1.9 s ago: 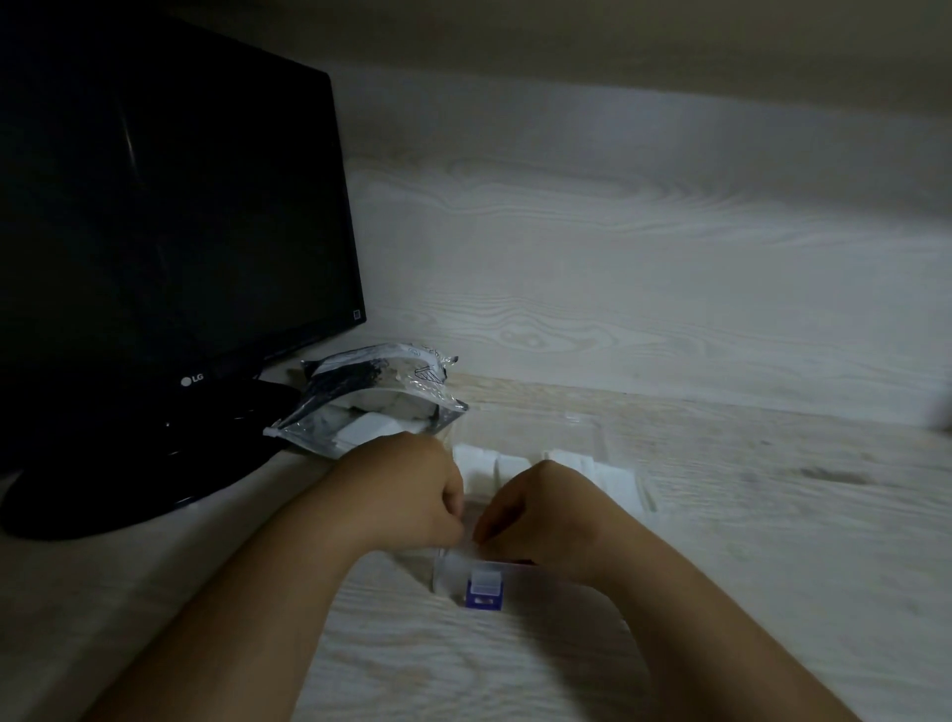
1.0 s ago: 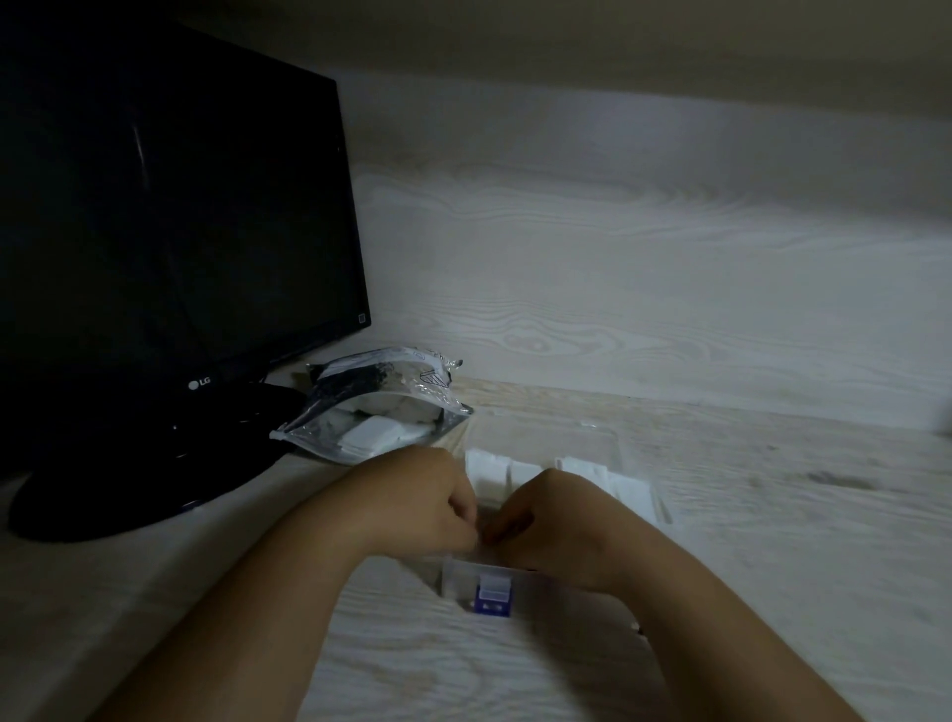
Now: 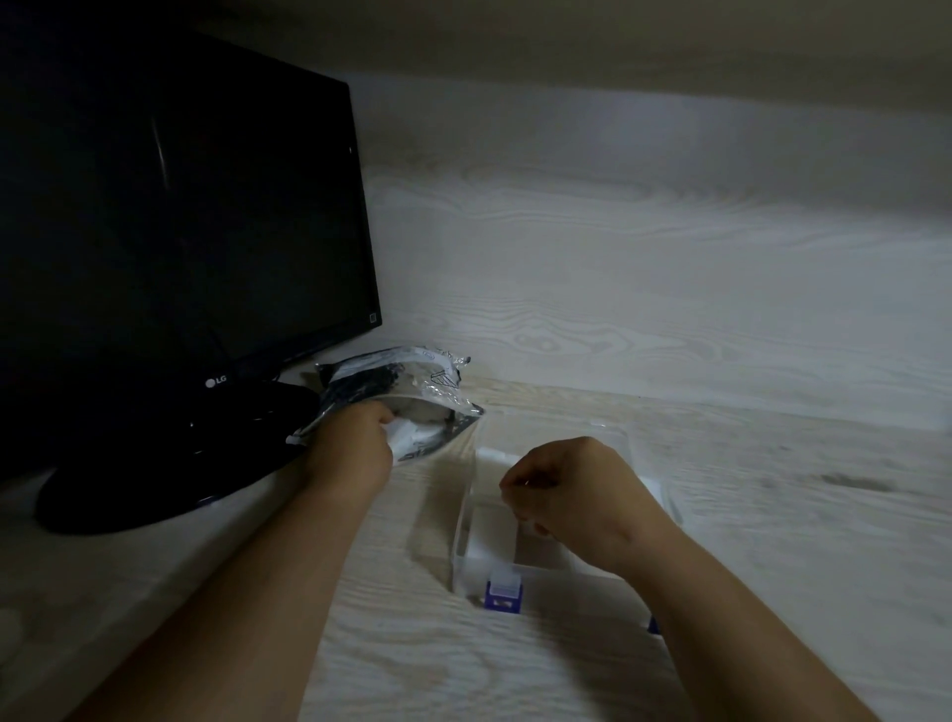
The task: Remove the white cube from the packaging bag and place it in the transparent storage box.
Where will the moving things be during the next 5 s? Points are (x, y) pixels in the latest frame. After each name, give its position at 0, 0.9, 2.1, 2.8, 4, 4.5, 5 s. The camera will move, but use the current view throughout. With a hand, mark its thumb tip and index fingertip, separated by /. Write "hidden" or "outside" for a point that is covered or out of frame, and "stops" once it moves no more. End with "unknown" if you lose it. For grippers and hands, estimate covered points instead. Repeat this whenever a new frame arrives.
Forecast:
white square pad: (405, 436) (415, 431) (497, 507) (488, 521) (496, 533) stops
white square pad: hidden hidden hidden (388, 441) (388, 441) (416, 461) (444, 479)
left hand: (380, 428)/(387, 409) (372, 418)/(390, 406) (493, 494)/(482, 476) (463, 526)/(471, 517) (481, 529)/(482, 533) (406, 458)/(448, 452) (429, 474)/(431, 467)
right hand: (509, 485)/(498, 495) (513, 477)/(505, 490) (522, 499)/(521, 492) (521, 530)/(506, 527) (520, 536)/(496, 534) (521, 493)/(505, 502) (521, 483)/(510, 489)

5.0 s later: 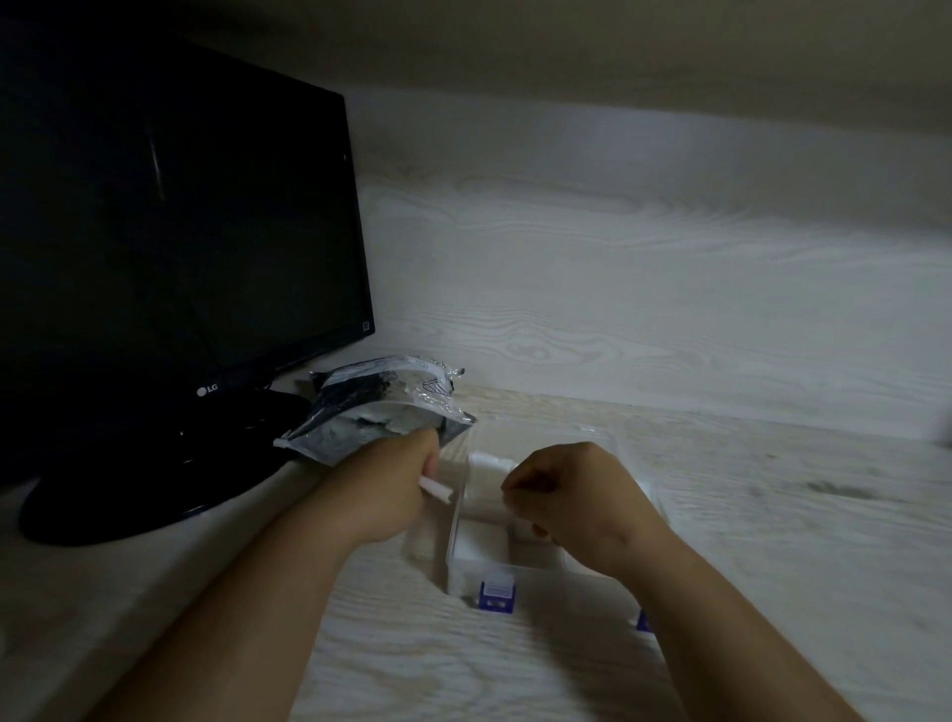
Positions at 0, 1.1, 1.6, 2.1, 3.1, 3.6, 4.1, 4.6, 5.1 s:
white square pad: (436, 488) (475, 466) (491, 502) (485, 539) stops
white square pad: hidden hidden hidden hidden hidden (405, 447) (405, 448) (402, 443) (425, 427)
left hand: (421, 483)/(423, 476) (496, 470)/(481, 468) (482, 488)/(479, 475) (467, 528)/(489, 527) (407, 437)/(424, 433) (387, 450)/(389, 429) (381, 450)/(386, 426) (365, 438)/(383, 421) (396, 422)/(409, 408)
right hand: (513, 492)/(501, 498) (499, 482)/(492, 472) (515, 483)/(526, 464) (517, 532)/(487, 533) (510, 512)/(500, 525) (496, 491)/(520, 519) (491, 492)/(508, 513) (491, 489)/(499, 505) (506, 480)/(506, 494)

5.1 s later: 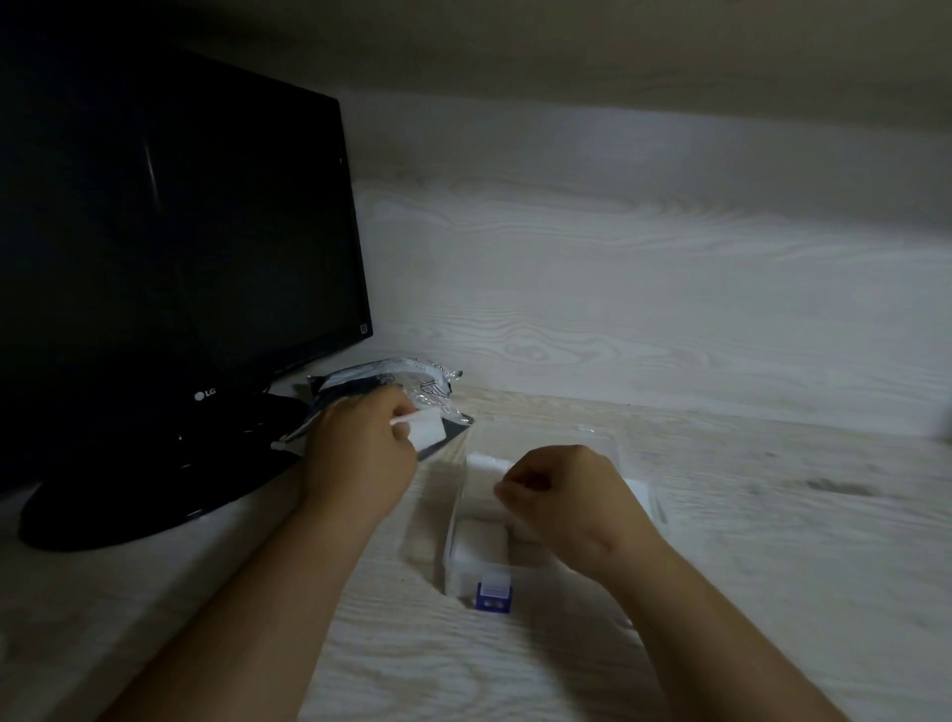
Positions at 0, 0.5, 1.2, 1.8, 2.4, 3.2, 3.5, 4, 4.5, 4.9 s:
silver foil packaging bag: (384, 390) (384, 390) (384, 390) (384, 390) (384, 390) (384, 390) (378, 410) stops
white square pad: (422, 429) (494, 450) (492, 506) (481, 533) (482, 541) (484, 541) (484, 541) (484, 541) (484, 541) hidden
white square pad: hidden hidden hidden hidden hidden (402, 473) (405, 484) (466, 458) (490, 490) (485, 531)
left hand: (393, 424)/(406, 410) (471, 454)/(478, 435) (483, 496)/(475, 485) (462, 537)/(472, 525) (481, 520)/(476, 526) (405, 481)/(402, 436) (392, 470)/(406, 462) (449, 460)/(460, 441) (478, 479)/(465, 466) (476, 523)/(485, 506)
right hand: (503, 481)/(504, 494) (516, 452)/(538, 453) (520, 521)/(509, 513) (507, 548)/(490, 542) (501, 532)/(486, 534) (512, 490)/(496, 496) (510, 490)/(497, 498) (510, 481)/(513, 476) (510, 500)/(512, 488) (508, 537)/(500, 532)

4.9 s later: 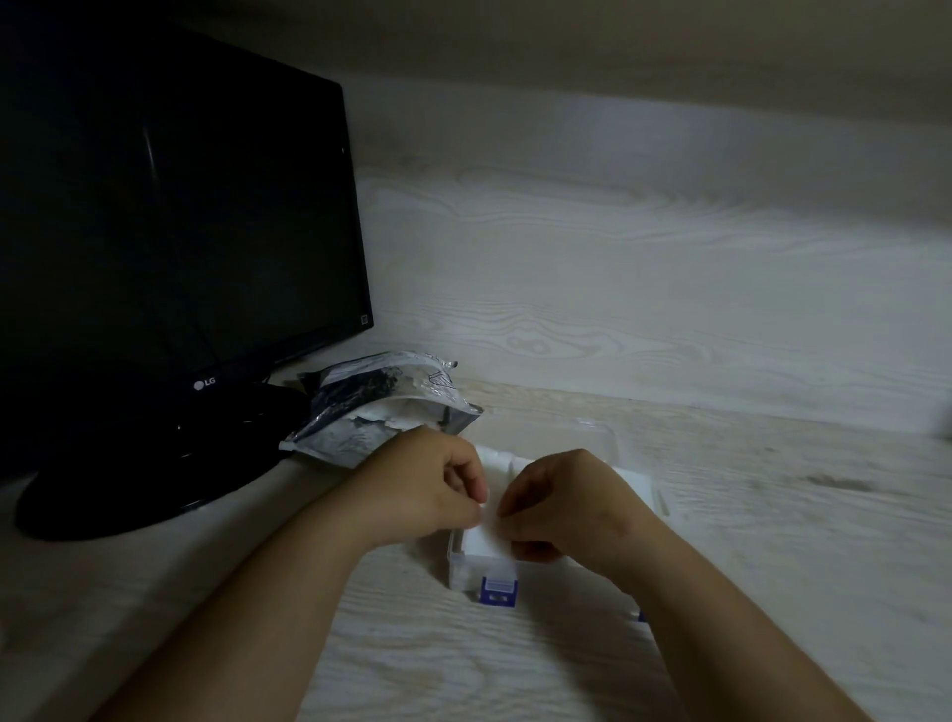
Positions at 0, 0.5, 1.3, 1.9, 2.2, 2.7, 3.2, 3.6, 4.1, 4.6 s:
left hand: (479, 516)/(488, 499) (475, 536)/(480, 524) (409, 450)/(435, 437) (426, 469)/(426, 452) (420, 472)/(404, 461) (414, 466)/(408, 460) (424, 470)/(419, 455) (418, 461)/(428, 438) (427, 467)/(432, 453) (428, 461)/(434, 444)
right hand: (511, 530)/(504, 525) (511, 531)/(493, 529) (510, 490)/(499, 501) (509, 485)/(502, 495) (509, 485)/(502, 495) (508, 483)/(504, 494) (504, 485)/(502, 495) stops

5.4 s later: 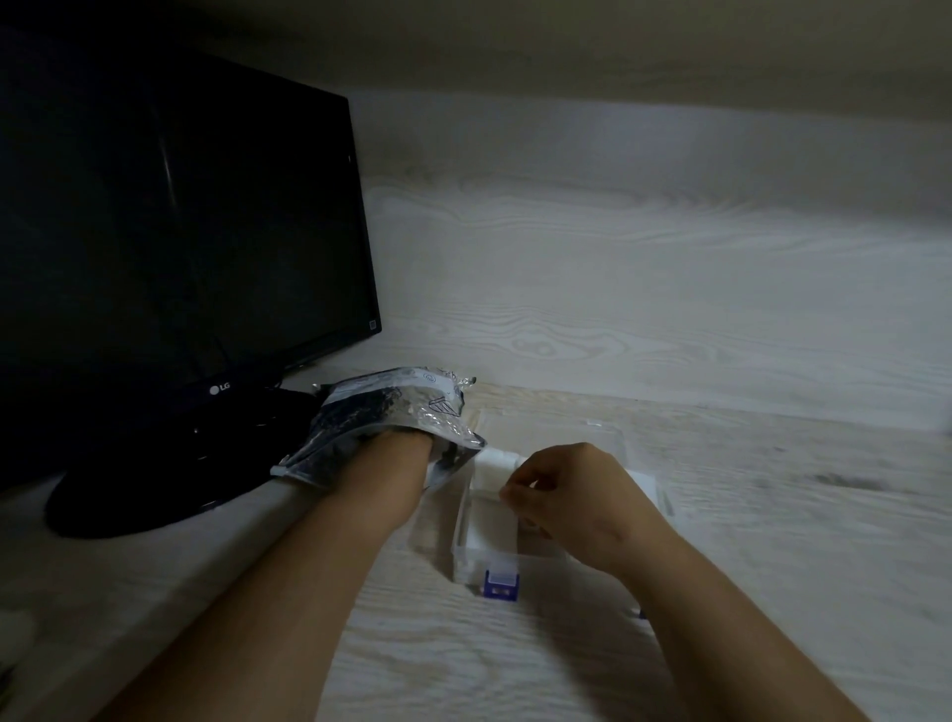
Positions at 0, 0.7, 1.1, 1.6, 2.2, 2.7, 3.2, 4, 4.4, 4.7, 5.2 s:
bunch of white square pads: hidden (437, 460) (456, 439) (489, 447) (515, 437) (506, 446) (500, 460) (500, 451) (506, 451) (505, 457) (496, 466)
left hand: (438, 461)/(427, 444) (425, 456)/(444, 444) (432, 437)/(429, 444) (464, 455)/(486, 417) (457, 477)/(463, 473) (455, 425)/(456, 407) (469, 433)/(471, 415) (471, 443)/(484, 421) (472, 466)/(491, 412) (476, 471)/(495, 435) (478, 459)/(489, 433)
right hand: (504, 482)/(507, 494) (504, 482)/(508, 491) (523, 463)/(517, 476) (504, 460)/(504, 445) (538, 448)/(539, 437) (530, 446)/(531, 437) (517, 454)/(515, 439) (524, 444)/(533, 444) (530, 432)/(547, 435) (532, 439)/(543, 446) (522, 439)/(536, 445)

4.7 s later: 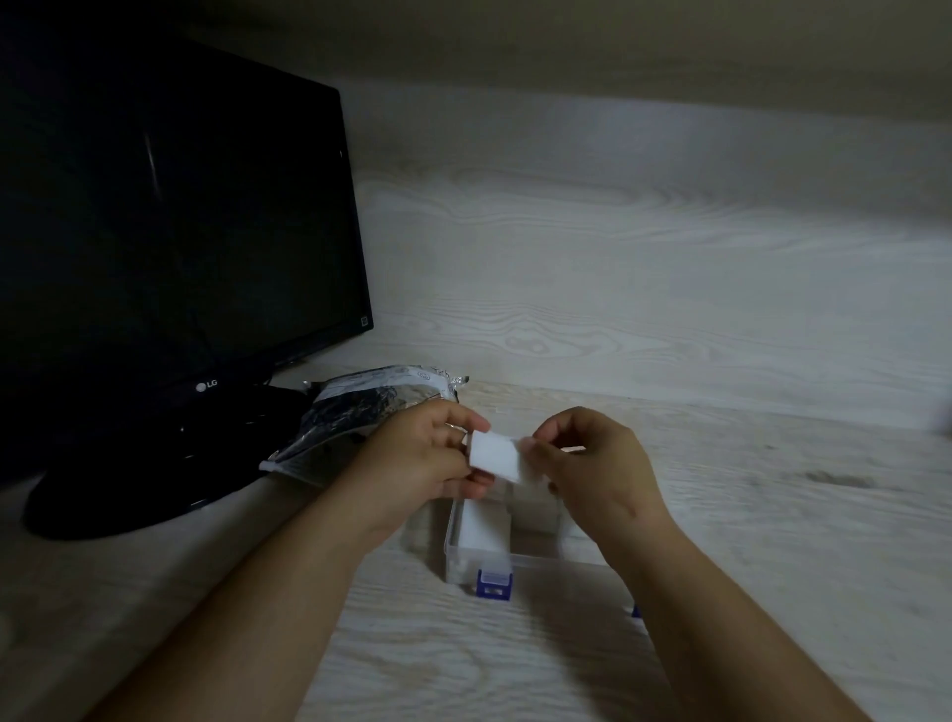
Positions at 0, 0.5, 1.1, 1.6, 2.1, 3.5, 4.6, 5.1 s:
bunch of white square pads: (498, 456) (489, 465) (473, 474) (469, 481) (487, 450) (483, 518) stops
left hand: (468, 470)/(488, 434) (471, 457)/(482, 431) (467, 419)/(463, 458) (450, 435)/(449, 462) (467, 447)/(475, 424) (478, 535)/(472, 506) (424, 460)/(437, 472) (423, 477)/(437, 431)
right hand: (525, 437)/(536, 444) (515, 437)/(529, 443) (491, 464)/(483, 455) (513, 465)/(500, 460) (515, 445)/(524, 451) (502, 530)/(498, 509) (510, 497)/(500, 500) (507, 493)/(498, 499)

